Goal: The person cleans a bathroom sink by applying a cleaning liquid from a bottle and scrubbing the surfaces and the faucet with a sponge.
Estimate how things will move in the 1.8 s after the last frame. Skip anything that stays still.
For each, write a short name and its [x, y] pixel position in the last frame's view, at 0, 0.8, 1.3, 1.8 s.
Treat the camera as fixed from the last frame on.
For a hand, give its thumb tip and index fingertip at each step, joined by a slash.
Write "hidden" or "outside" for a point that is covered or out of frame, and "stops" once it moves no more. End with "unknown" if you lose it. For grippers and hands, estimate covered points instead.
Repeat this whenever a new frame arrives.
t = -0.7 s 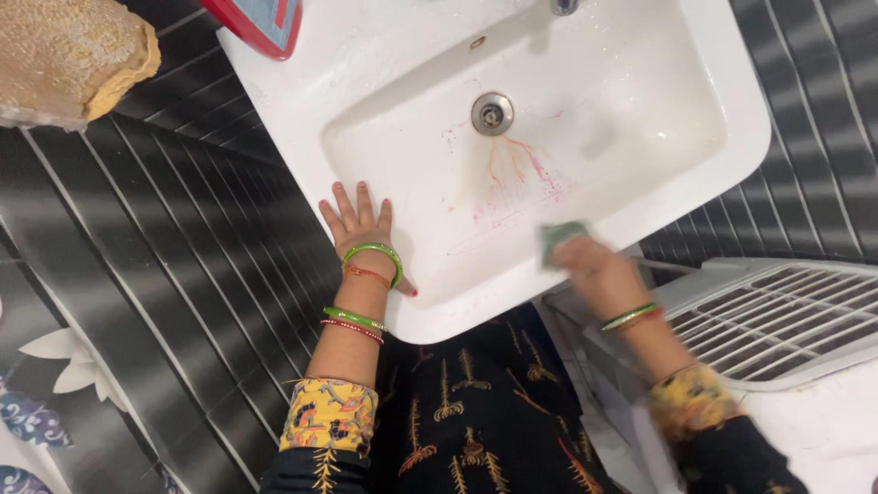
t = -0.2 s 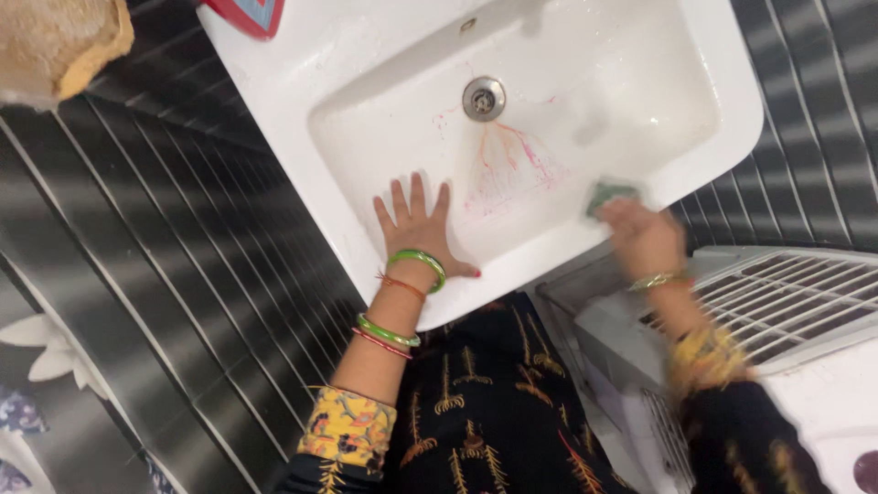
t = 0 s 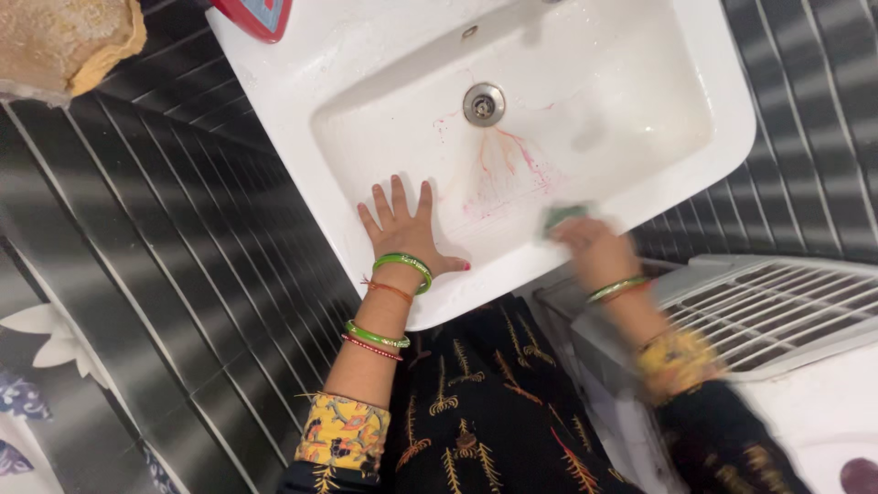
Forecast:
green scrub sponge: [564, 221] [564, 213] [530, 260] [582, 235]
left hand: [470, 273]/[428, 182] [528, 265]/[468, 191] [512, 225]/[470, 196] [509, 214]/[462, 194]
right hand: [570, 233]/[557, 234] [566, 215]/[569, 211] [553, 268]/[549, 261] [593, 256]/[589, 247]

